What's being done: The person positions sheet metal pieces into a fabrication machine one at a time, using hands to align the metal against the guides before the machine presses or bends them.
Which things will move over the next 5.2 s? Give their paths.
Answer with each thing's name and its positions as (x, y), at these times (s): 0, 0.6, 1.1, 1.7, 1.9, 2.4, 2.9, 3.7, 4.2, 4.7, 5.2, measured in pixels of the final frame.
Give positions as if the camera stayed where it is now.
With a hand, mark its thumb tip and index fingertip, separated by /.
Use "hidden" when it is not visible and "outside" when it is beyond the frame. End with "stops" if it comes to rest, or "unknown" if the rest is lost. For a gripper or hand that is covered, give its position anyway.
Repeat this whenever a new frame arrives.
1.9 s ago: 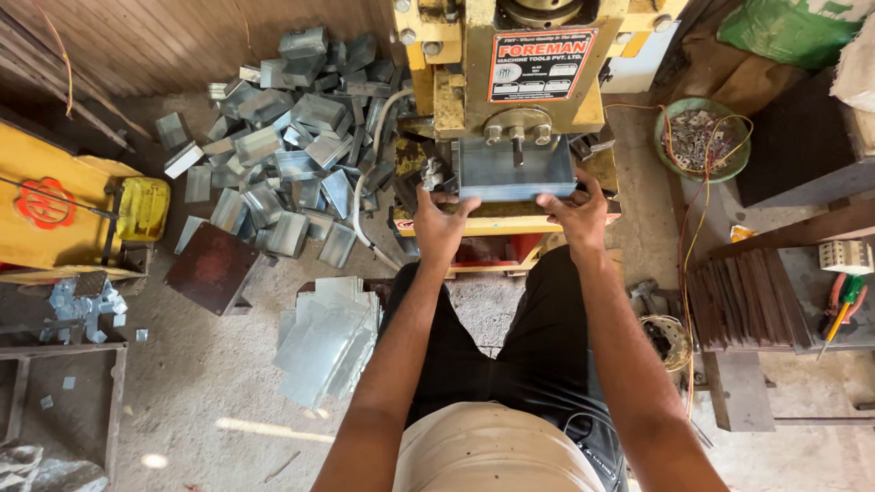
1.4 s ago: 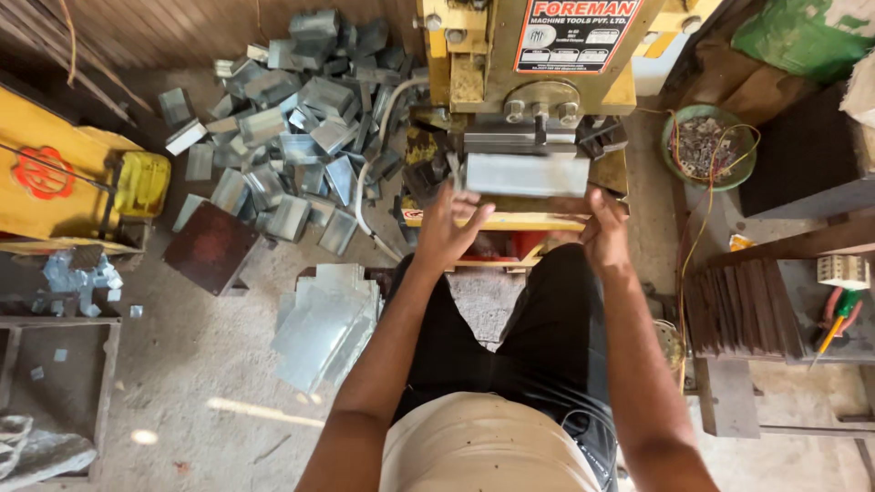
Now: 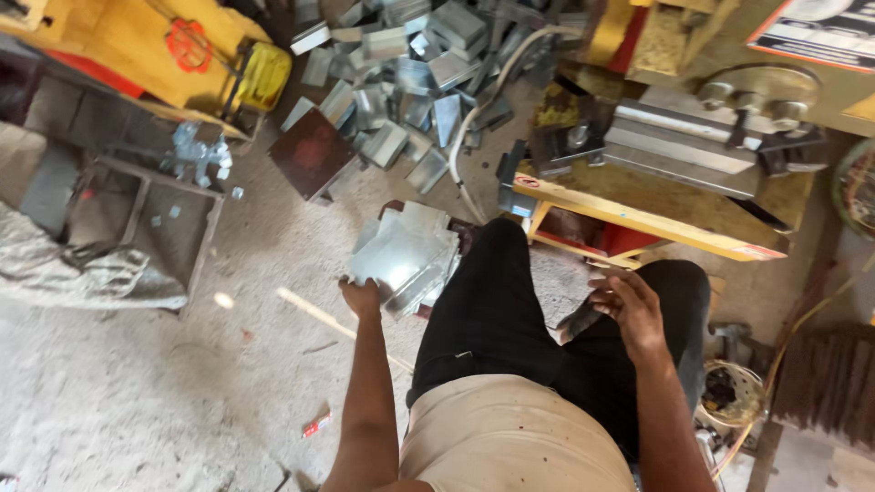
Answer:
notched galvanized metal sheet: (399, 254) (401, 255) (429, 236) (654, 209) (683, 216) (709, 196) (708, 185) (699, 174) (698, 181) (719, 188) (718, 165)
left hand: (369, 272)/(342, 269) (364, 257)/(329, 257) (399, 217)/(391, 198) (541, 220)/(525, 202) (581, 238)/(566, 208) (603, 205)/(568, 166) (611, 186)/(573, 161) (588, 168)/(601, 166) (654, 220)/(670, 214) (632, 205)/(621, 195) (612, 172)/(611, 174)
right hand: (615, 279)/(602, 273) (608, 274)/(598, 269) (577, 283)/(567, 276) (658, 281)/(653, 254) (708, 279)/(703, 267) (714, 252)/(751, 230) (719, 250)/(776, 226) (760, 193)/(749, 187) (700, 307)/(675, 296) (770, 246)/(722, 236) (806, 219)/(721, 205)

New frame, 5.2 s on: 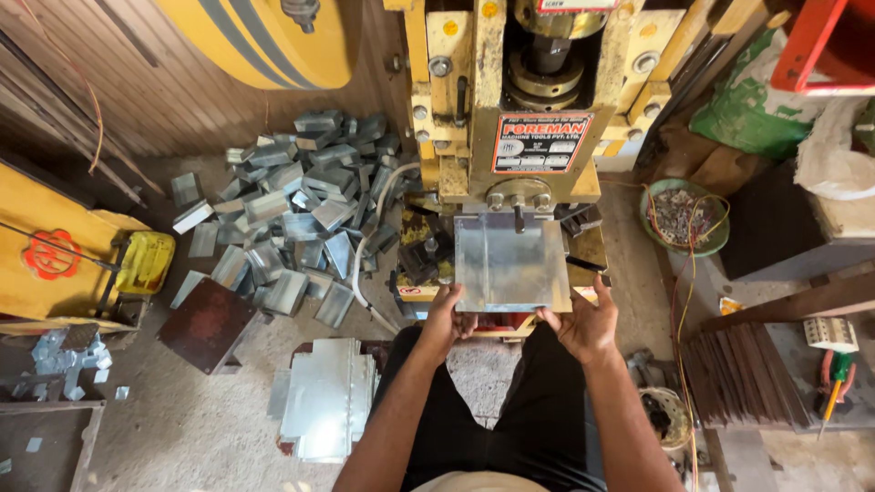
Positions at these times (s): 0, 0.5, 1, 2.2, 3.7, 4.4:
notched galvanized metal sheet: (511, 262) (519, 256) (515, 253) (527, 246) (516, 240) (466, 327)
left hand: (456, 284)/(460, 283) (442, 289)/(479, 300) (486, 292)/(486, 288) (519, 267)/(505, 300) (486, 269)/(457, 257) (415, 343)/(419, 354)
right hand: (598, 274)/(547, 281) (587, 260)/(556, 268) (537, 305)/(521, 305) (582, 291)/(548, 293) (538, 265)/(569, 240) (511, 342)/(522, 322)

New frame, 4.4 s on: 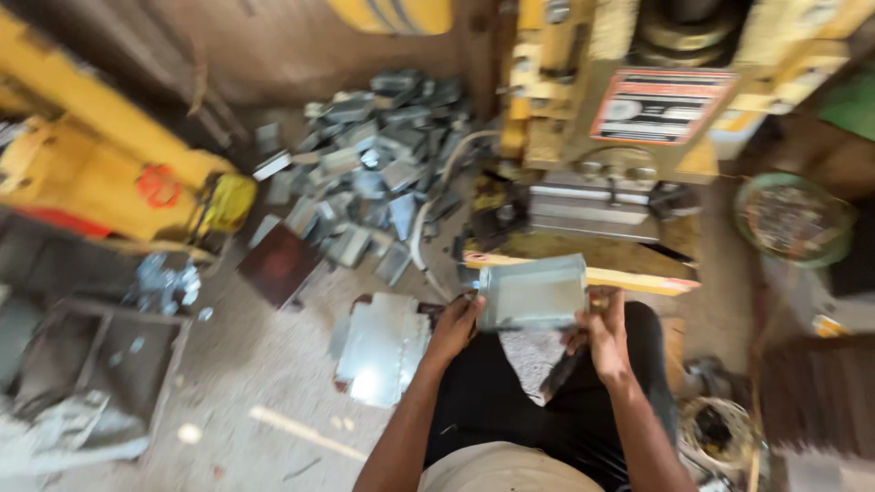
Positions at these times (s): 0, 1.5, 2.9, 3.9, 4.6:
notched galvanized metal sheet: (380, 348) (380, 348) (325, 304) (572, 290) (542, 294)
left hand: (479, 301)/(479, 313) (405, 384)/(371, 352) (311, 353)/(291, 336) (507, 312)/(497, 290) (521, 314)/(526, 303)
right hand: (580, 314)/(594, 296) (510, 354)/(503, 354) (518, 357)/(512, 353) (628, 347)/(616, 348) (536, 390)/(536, 359)

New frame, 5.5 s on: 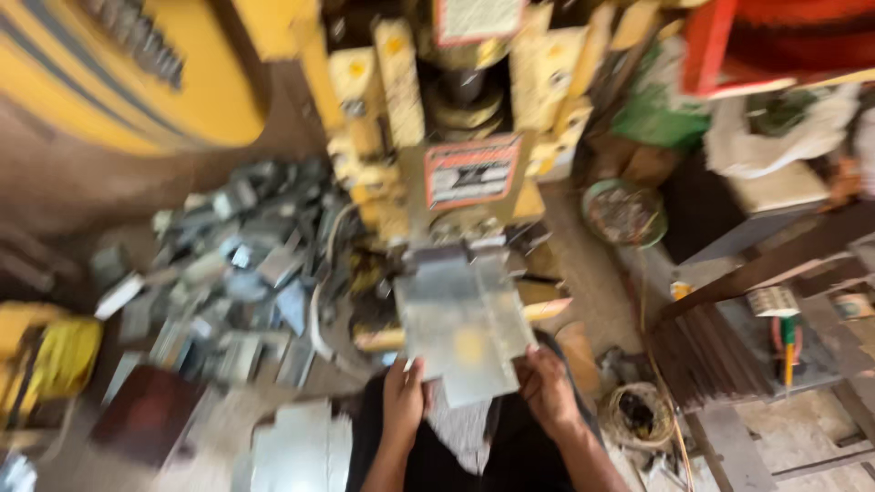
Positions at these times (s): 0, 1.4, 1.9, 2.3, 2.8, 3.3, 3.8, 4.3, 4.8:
notched galvanized metal sheet: (465, 328) (466, 291) (477, 303) (469, 321) (460, 306) (464, 307) (455, 286) (496, 294) (461, 300)
left hand: (420, 356)/(429, 363) (387, 343)/(420, 334) (448, 361)/(461, 335) (442, 336)/(433, 321) (422, 354)/(426, 358) (401, 341)/(433, 351) (412, 336)/(449, 330) (460, 356)/(464, 349) (430, 345)/(424, 335)
right hand: (533, 346)/(515, 350) (558, 299)/(528, 300) (507, 381)/(485, 376) (565, 338)/(546, 332) (549, 316)/(516, 323) (558, 309)/(518, 317) (519, 266)/(508, 277) (534, 312)/(528, 315) (481, 335)/(471, 339)

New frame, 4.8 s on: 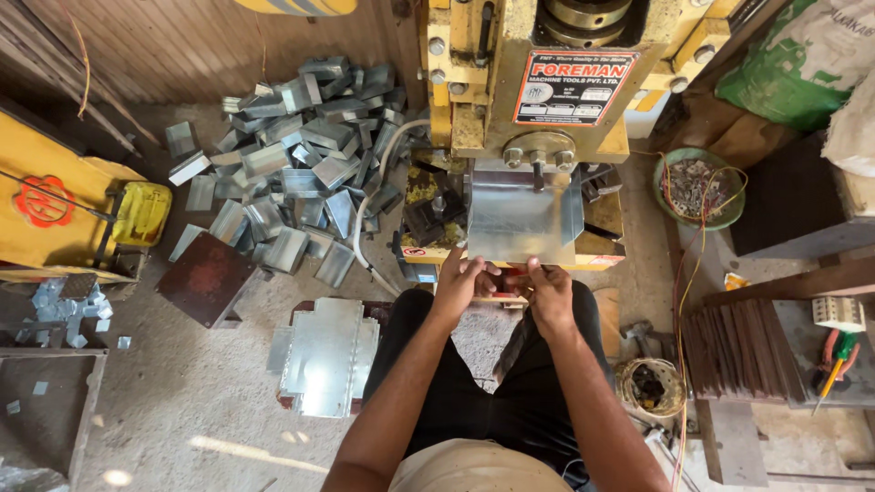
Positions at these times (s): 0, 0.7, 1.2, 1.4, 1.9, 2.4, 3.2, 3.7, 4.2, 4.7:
notched galvanized metal sheet: (522, 219) (524, 204) (538, 288) (523, 252) (522, 202) (525, 200) (501, 247) (428, 339) (277, 116) (312, 102)
left hand: (481, 255)/(475, 246) (521, 218)/(527, 236) (501, 285)/(505, 297) (436, 224)/(488, 235) (477, 238)/(463, 223) (483, 226)/(447, 208) (433, 256)/(462, 271) (386, 345)/(377, 324) (250, 212)/(276, 203) (358, 365)/(350, 337)
right hand: (534, 258)/(522, 260) (560, 255)/(539, 260) (610, 251)/(567, 244) (591, 235)/(581, 218) (547, 239)/(571, 203) (552, 229)/(577, 209) (582, 239)/(550, 243) (483, 327)/(472, 317) (477, 327)/(464, 321) (500, 320)/(487, 318)

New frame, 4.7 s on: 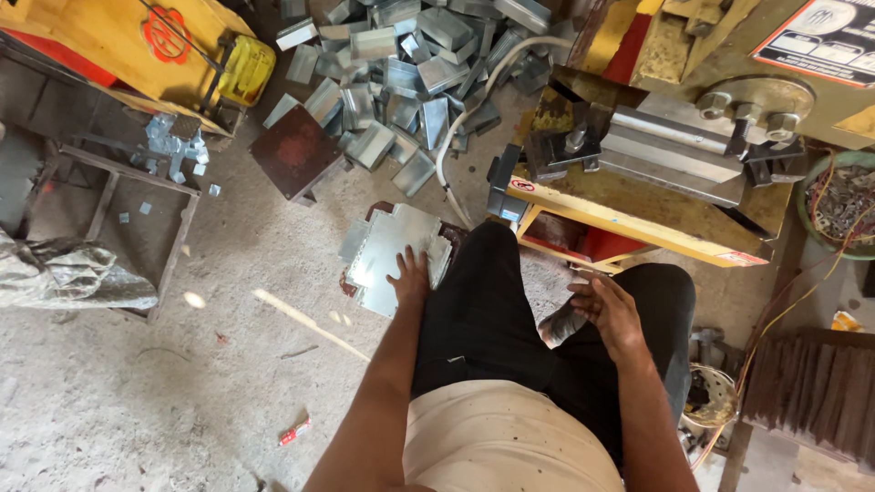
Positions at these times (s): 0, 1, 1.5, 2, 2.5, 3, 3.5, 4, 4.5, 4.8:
notched galvanized metal sheet: (395, 257) (561, 235) (637, 233) (599, 203) (627, 209) (658, 198) (657, 198) (650, 186) (657, 200) (667, 197)
left hand: (425, 277)/(425, 249) (497, 240)/(477, 191) (596, 225)/(570, 181) (600, 231)/(585, 197) (600, 207)/(592, 189) (603, 208)/(600, 198) (593, 181)/(606, 205) (573, 172)/(603, 187) (619, 225)/(616, 195) (615, 205)/(596, 192)
right hand: (598, 283)/(581, 276) (646, 302)/(617, 290) (682, 317)/(689, 283) (611, 313)/(610, 284) (695, 273)/(681, 258) (715, 260)/(720, 243) (712, 259)/(739, 241) (734, 195)/(728, 187) (773, 290)/(769, 275) (746, 249)/(726, 238)

